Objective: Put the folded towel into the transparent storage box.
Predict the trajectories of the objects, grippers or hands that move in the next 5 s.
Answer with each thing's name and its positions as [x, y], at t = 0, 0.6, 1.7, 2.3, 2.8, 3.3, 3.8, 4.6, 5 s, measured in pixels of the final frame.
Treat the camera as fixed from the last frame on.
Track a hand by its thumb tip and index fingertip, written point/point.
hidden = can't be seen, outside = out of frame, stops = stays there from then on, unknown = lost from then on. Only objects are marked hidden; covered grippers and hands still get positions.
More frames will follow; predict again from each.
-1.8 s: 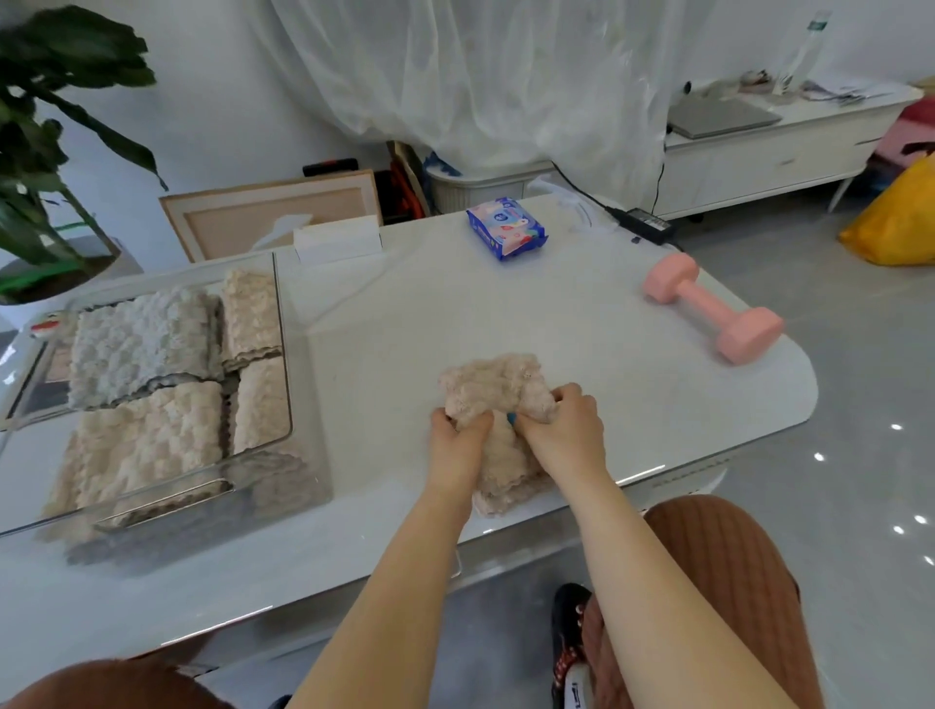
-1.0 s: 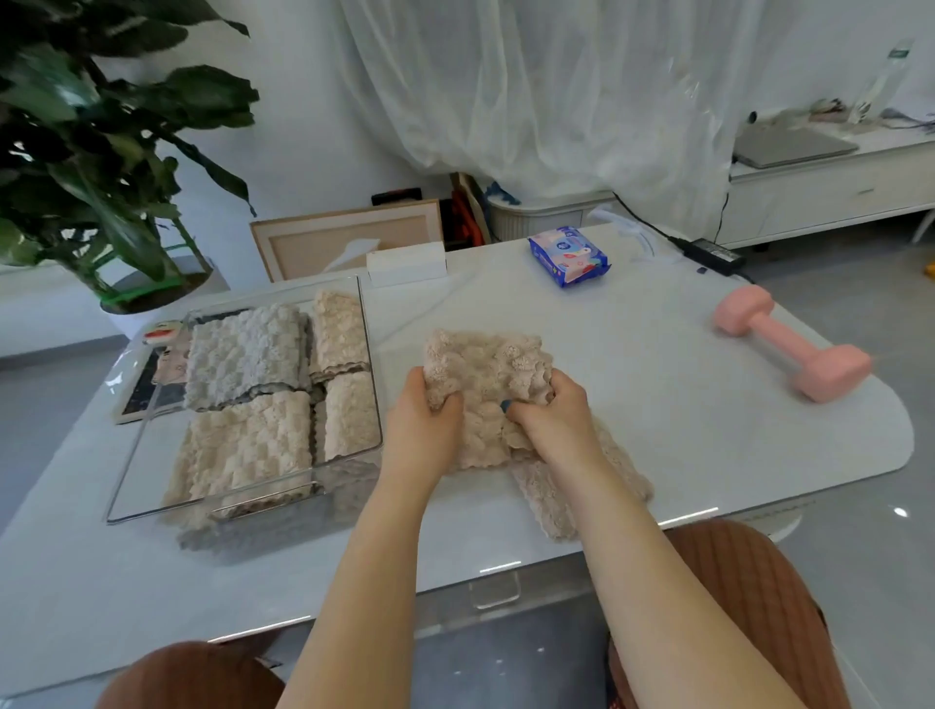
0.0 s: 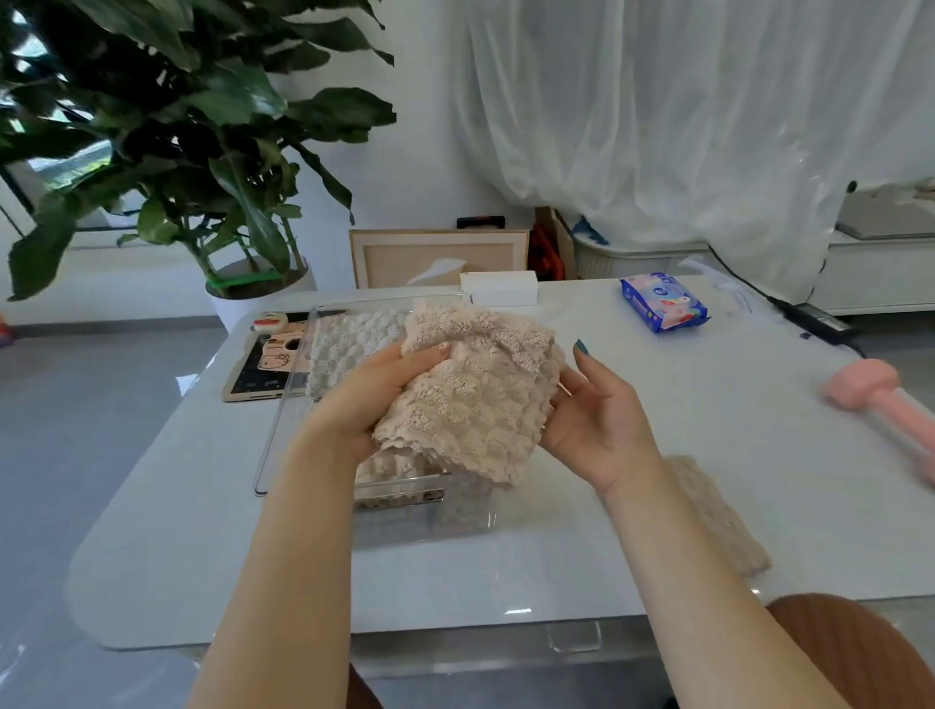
beige textured towel: [470, 392] [509, 398] [461, 411] [472, 425] [463, 424] stops
beige textured towel: [709, 515] [709, 515] [709, 515] [709, 515] [709, 515] [686, 528] [653, 485] [441, 330] [471, 325]
left hand: [451, 352]/[462, 350] [483, 375]/[463, 366] [490, 437]/[458, 395] [490, 422]/[466, 382] [519, 400]/[526, 374] [670, 510]/[623, 511] [595, 438]/[589, 466] [405, 311]/[404, 319] [439, 326]/[434, 288]
right hand: [561, 345]/[524, 353] [530, 408]/[528, 385] [501, 439]/[484, 423] [493, 440]/[476, 417] [576, 429]/[556, 441] [692, 516]/[718, 517] [651, 453]/[627, 455] [472, 406]/[487, 356] [481, 402]/[497, 345]

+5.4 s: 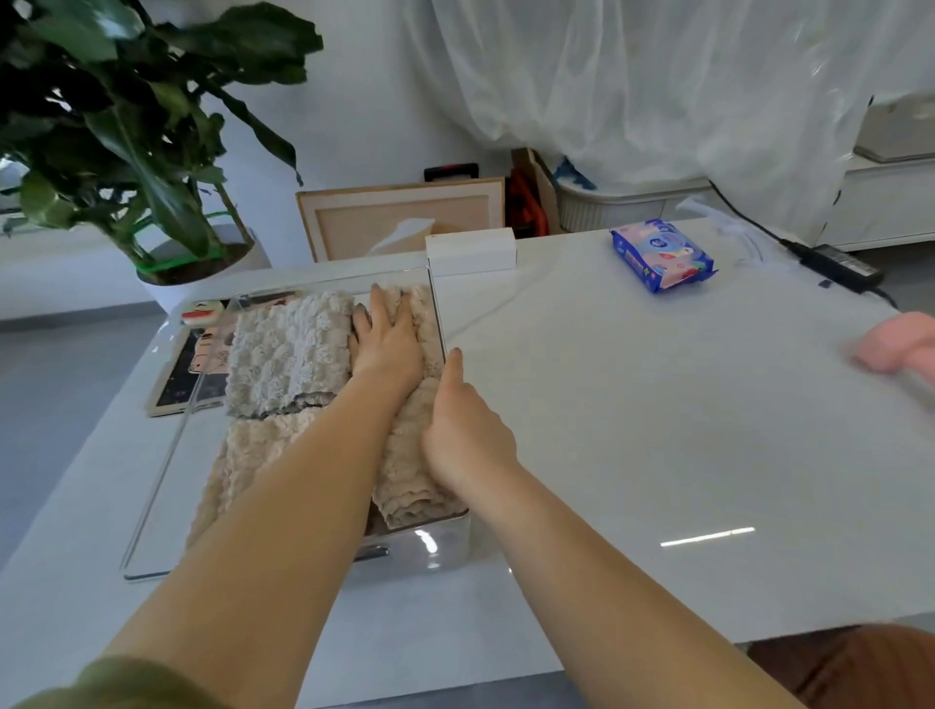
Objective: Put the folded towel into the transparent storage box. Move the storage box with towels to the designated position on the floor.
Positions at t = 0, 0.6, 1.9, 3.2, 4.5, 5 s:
beige textured towel: [412, 460] [412, 460] [391, 260] hidden hidden hidden
beige textured towel: [418, 329] [417, 318] [359, 119] hidden hidden hidden
transparent storage box: [307, 431] [307, 431] [319, 246] hidden hidden hidden
left hand: [414, 346]/[398, 293] [403, 307]/[397, 269] [162, 266]/[146, 289] unknown
right hand: [441, 413]/[457, 340] [442, 421]/[459, 343] [465, 242]/[451, 247] unknown

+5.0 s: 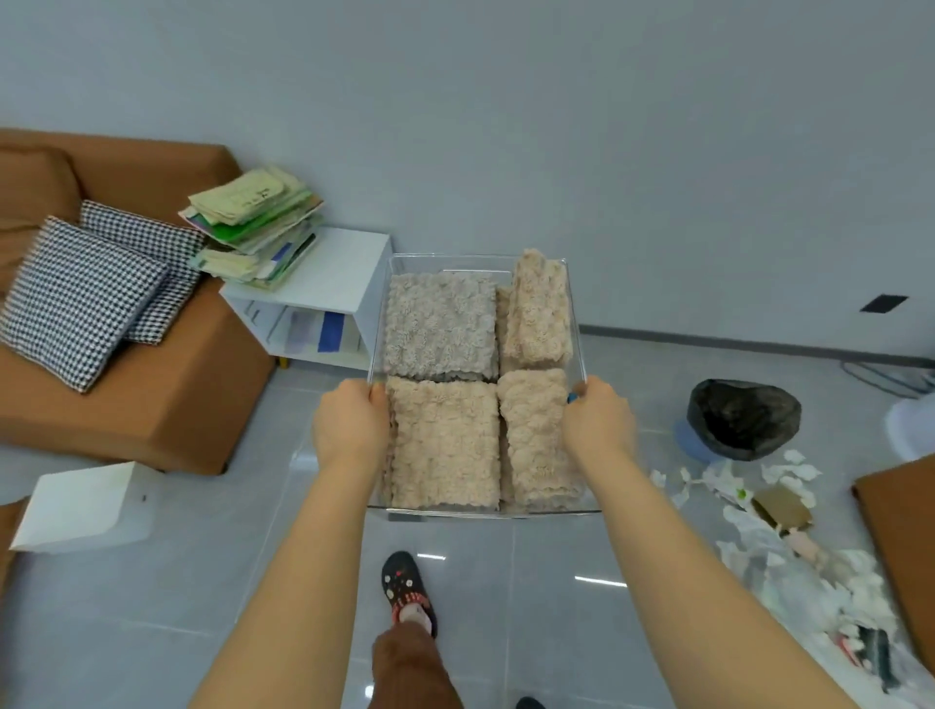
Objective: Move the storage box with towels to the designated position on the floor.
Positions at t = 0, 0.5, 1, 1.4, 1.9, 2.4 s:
beige textured towel: [538, 436] [387, 247] [349, 219] [351, 236] [347, 235] [350, 252]
beige textured towel: [539, 310] [401, 167] [364, 173] [372, 200] [368, 199] [370, 213]
transparent storage box: [479, 386] [355, 213] [328, 197] [338, 220] [336, 220] [337, 234]
left hand: [368, 382]/[366, 416] [281, 203]/[271, 219] [281, 194]/[276, 208] [297, 214]/[292, 229] [296, 215]/[292, 229] [295, 235]/[295, 247]
right hand: [587, 401]/[579, 393] [421, 234]/[420, 236] [369, 211]/[366, 210] [373, 235]/[369, 232] [368, 237]/[365, 230] [369, 247]/[368, 243]

